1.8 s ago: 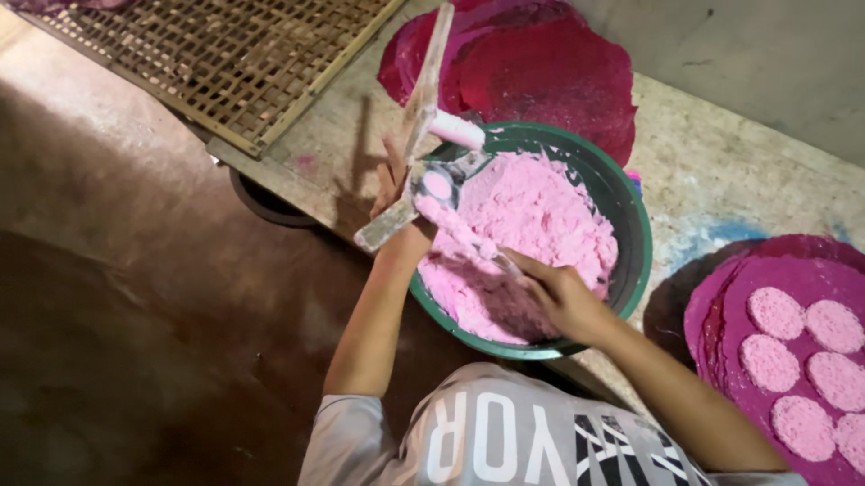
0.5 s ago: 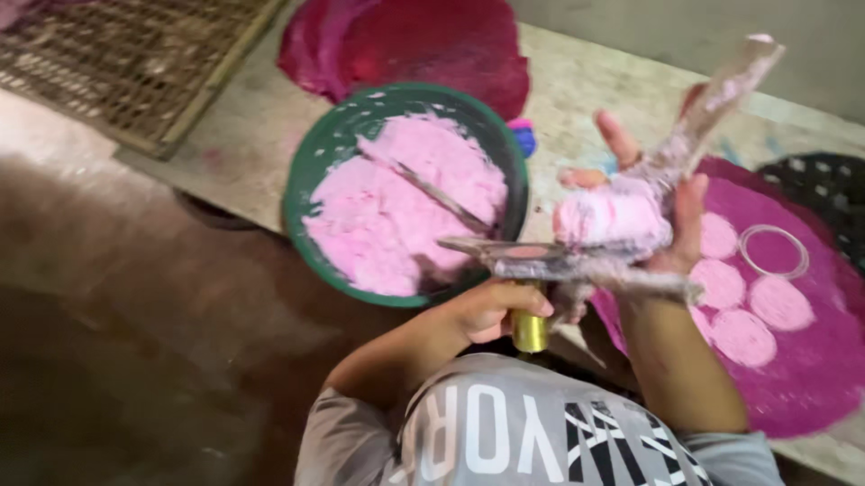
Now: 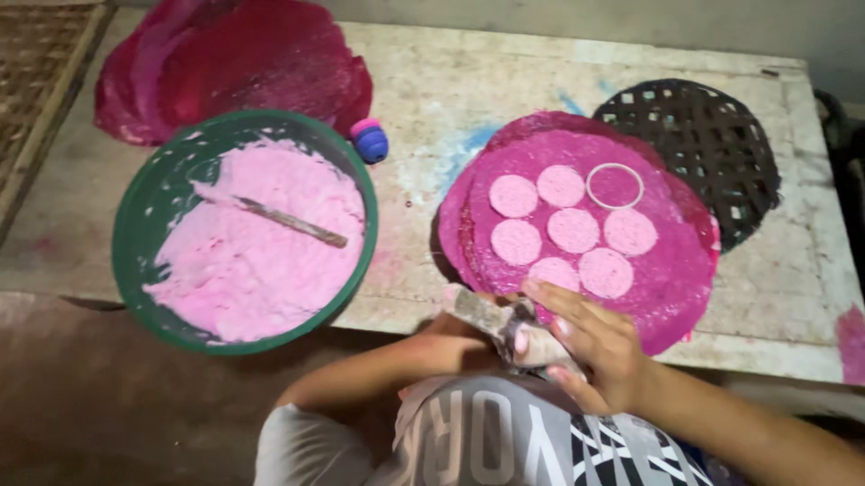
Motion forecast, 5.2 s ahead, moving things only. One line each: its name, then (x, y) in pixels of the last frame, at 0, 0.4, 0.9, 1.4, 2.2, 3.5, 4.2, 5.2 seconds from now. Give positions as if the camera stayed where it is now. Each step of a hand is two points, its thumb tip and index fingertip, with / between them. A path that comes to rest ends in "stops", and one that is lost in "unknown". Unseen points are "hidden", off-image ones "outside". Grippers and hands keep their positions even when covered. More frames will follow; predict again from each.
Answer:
dough press body with brass barrel: (503, 324) (571, 278) (684, 297) (653, 252) (547, 256) (523, 210) (536, 198) (710, 279)
dough press plunger with handles: (554, 354) (634, 277) (747, 340) (716, 283) (598, 234) (550, 187) (561, 179) (757, 293)
white plastic ring: (615, 186) (615, 186) (615, 186) (615, 186) (615, 186) (615, 186) (615, 186) (532, 209)
magenta sheet with pink dough discs: (574, 232) (574, 232) (579, 249) (593, 220) (585, 213) stops
stack of magenta round sheets: (574, 243) (574, 243) (575, 261) (577, 234) stops
left hand: (525, 365)/(534, 324) (557, 296)/(588, 265) (485, 172)/(496, 168) (485, 217)/(483, 202) (486, 103)/(544, 91) (462, 92)/(480, 100) (478, 86)/(499, 95) (536, 238)/(531, 175)
right hand: (548, 361)/(550, 309) (619, 359)/(601, 314) (668, 393)/(672, 344) (652, 329)/(646, 291) (628, 242)/(583, 284) (576, 188)/(579, 234) (586, 181)/(589, 226) (741, 334)/(677, 303)

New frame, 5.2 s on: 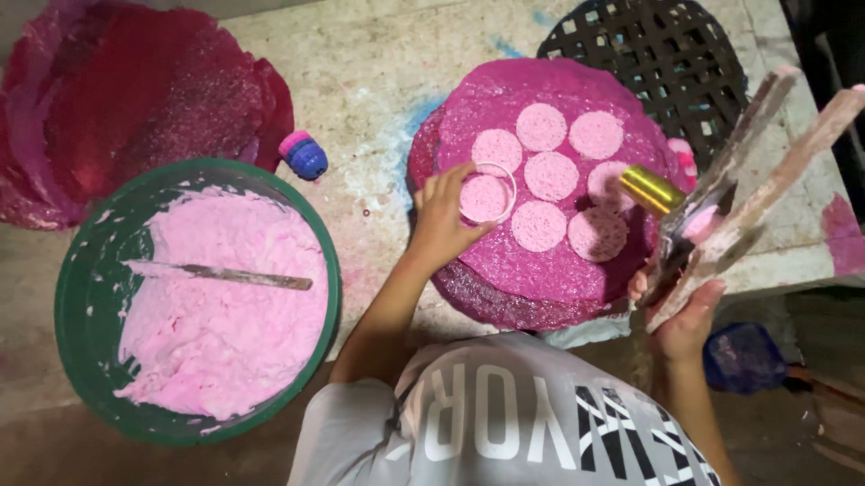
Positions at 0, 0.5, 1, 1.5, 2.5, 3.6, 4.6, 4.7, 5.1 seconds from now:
dough press body with brass barrel: (689, 219) (644, 204) (364, 173) (344, 168) (351, 166) stops
dough press plunger with handles: (741, 227) (701, 199) (336, 153) (322, 175) stops
white plastic ring: (485, 193) (397, 286) (393, 307) (394, 295) stops
black woven round tray: (646, 81) (646, 81) (646, 81) (646, 81) (646, 81) outside (114, 105) stops
pink plastic spatula: (683, 162) (683, 162) (683, 162) (683, 162) (779, 188) (795, 211) stops
magenta sheet with pink dough discs: (550, 178) (550, 178) (550, 178) (550, 178) (538, 191) (542, 202) (533, 197) (533, 197) (524, 192)
stack of magenta round sheets: (543, 200) (543, 200) (543, 200) (543, 200) (529, 214) (539, 216) (530, 211) stops
left hand: (495, 228)/(472, 162) (417, 312)/(372, 253) (411, 330)/(374, 289) (406, 307)/(384, 279) (469, 295)/(463, 273) (498, 314)/(506, 302) (407, 296)/(397, 282) (412, 287)/(402, 271) (428, 235)/(411, 212)
right hand: (730, 287)/(659, 259) (664, 272)/(633, 246) (335, 217)/(363, 196) (335, 246)/(360, 197) (762, 235)/(783, 230) outside (389, 92)/(380, 63) (516, 62)/(511, 37) (618, 145)/(618, 137)

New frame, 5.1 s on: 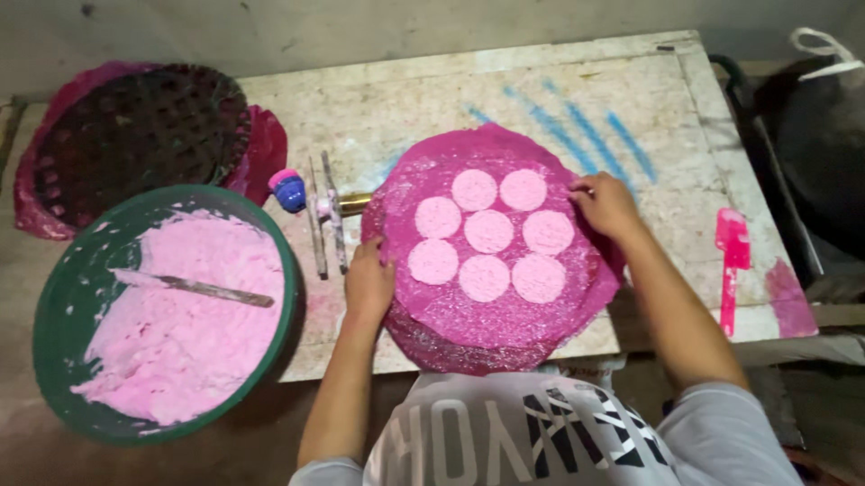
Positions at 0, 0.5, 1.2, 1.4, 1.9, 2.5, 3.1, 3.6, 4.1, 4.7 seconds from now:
magenta sheet with pink dough discs: (488, 231) (490, 222) (591, 136) (648, 92) (639, 111) stops
stack of magenta round sheets: (489, 254) (489, 254) (489, 254) (489, 254) (500, 233) (490, 230) (491, 217) stops
left hand: (392, 259)/(379, 237) (404, 260)/(389, 246) (515, 121)/(508, 122) (566, 80)/(555, 72) (417, 225)/(393, 211) (427, 291)/(402, 267) (428, 286)/(406, 260) (431, 293)/(427, 271) (414, 320)/(414, 300) (384, 343)/(381, 336)
right hand: (573, 194)/(574, 187) (568, 177)/(575, 170) (707, 82)/(714, 82) (778, 41)/(789, 28) (614, 226)/(612, 208) (585, 271)/(566, 260) (589, 261)/(578, 247) (486, 284)/(483, 256) (668, 269)/(696, 257) (741, 288)/(759, 276)

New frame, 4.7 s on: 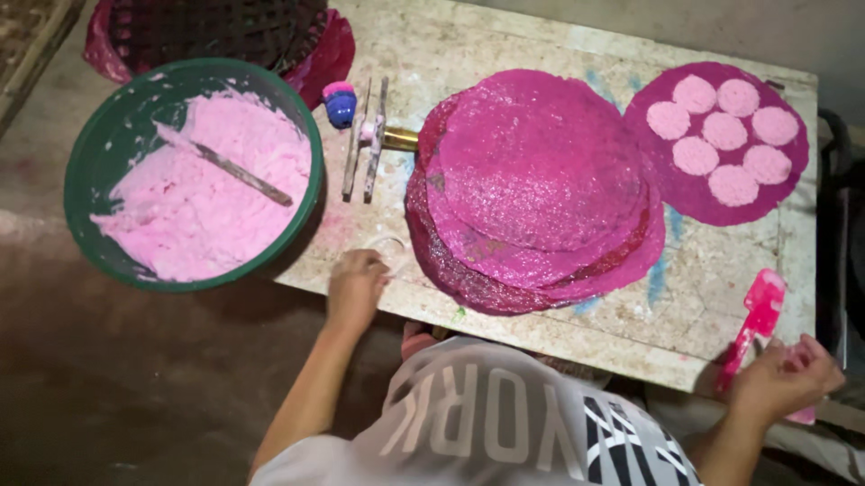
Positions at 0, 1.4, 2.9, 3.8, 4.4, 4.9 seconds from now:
dough press body with brass barrel: (378, 135) (402, 127) (504, 223) (526, 213) (352, 292) (196, 319)
dough press plunger with handles: (357, 138) (379, 128) (525, 194) (551, 191) (393, 315) (260, 314)
white plastic ring: (387, 255) (489, 195) stops
left hand: (392, 277)/(391, 269) (303, 228)/(308, 204) (440, 105)/(449, 122) (473, 112)/(479, 125) (346, 293)/(362, 285) (169, 283)/(175, 282)
right hand: (772, 343)/(796, 337) (363, 148)/(379, 155) (545, 188)/(561, 247) (577, 189)/(600, 238) (396, 280)/(415, 201) (160, 264)/(207, 274)

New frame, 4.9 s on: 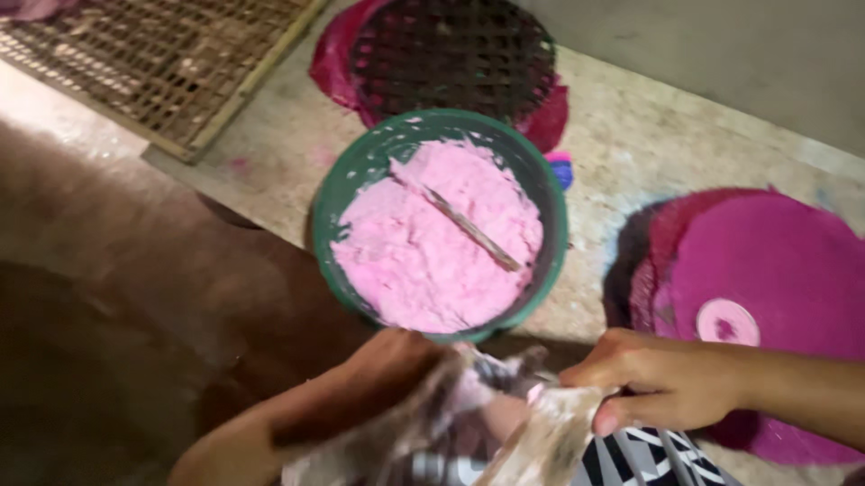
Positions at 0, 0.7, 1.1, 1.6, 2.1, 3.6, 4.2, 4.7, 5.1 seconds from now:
dough press body with brass barrel: (439, 398) (326, 246) (302, 265) (316, 288) (407, 256) (326, 249) (283, 221) (400, 229) (349, 222)
dough press plunger with handles: (547, 432) (394, 225) (401, 245) (452, 148) (404, 189) (301, 178) (260, 155) (441, 153) (374, 143)
dough-covered knife: (459, 220) (459, 220) (459, 220) (459, 220) (459, 220) (444, 205) (447, 216) (514, 174) (505, 214)
left hand: (456, 373)/(455, 370) (355, 263)/(357, 252) (335, 280)/(338, 258) (349, 297)/(357, 264) (428, 275)/(427, 257) (355, 249)/(358, 252) (306, 210)/(294, 203) (409, 221)/(394, 178) (386, 221)/(365, 185)
right hand: (603, 428)/(588, 420) (421, 230)/(415, 202) (428, 290)/(441, 263) (521, 214)/(529, 187) (447, 312)/(427, 285) (465, 215)/(464, 207) (477, 223)/(464, 212) (531, 190)/(493, 176) (548, 233)/(510, 200)

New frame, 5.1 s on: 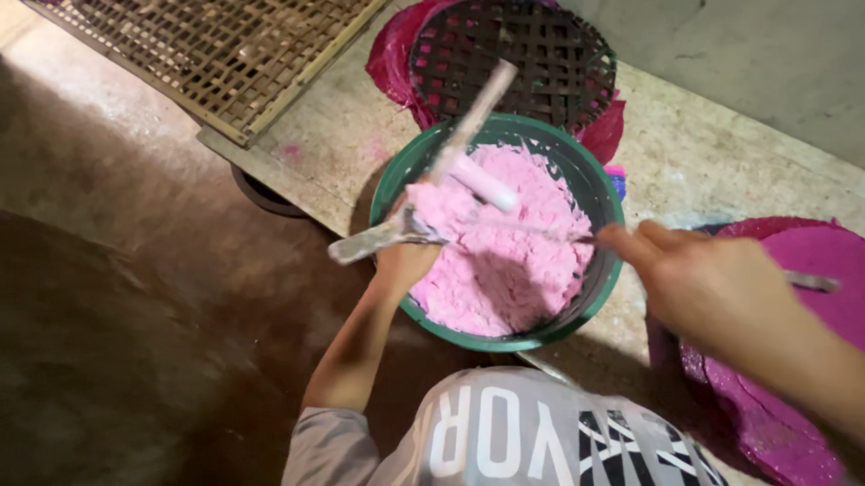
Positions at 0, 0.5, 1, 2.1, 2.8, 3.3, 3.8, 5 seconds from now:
dough press body with brass barrel: (416, 227) (416, 203) (440, 201) (448, 247) (445, 255) (408, 221) (427, 204) (658, 381)
dough press plunger with handles: (453, 151) (431, 124) (466, 129) (504, 187) (507, 179) (433, 139) (438, 109) outside
dough-covered knife: (595, 240) (521, 273) (544, 246) (602, 273) (614, 260) (589, 239) (547, 244) (515, 241)
left hand: (453, 229)/(437, 192) (452, 208)/(430, 168) (450, 184)/(427, 139) (473, 255)/(461, 217) (483, 248)/(461, 182) (450, 220)/(417, 173) (458, 216)/(437, 178) (672, 410)/(669, 380)
right hand: (640, 265)/(601, 226) (553, 285)/(537, 252) (575, 265)/(556, 237) (585, 290)/(557, 259) (606, 285)/(573, 242) (606, 266)/(582, 222) (554, 263)/(535, 231) outside

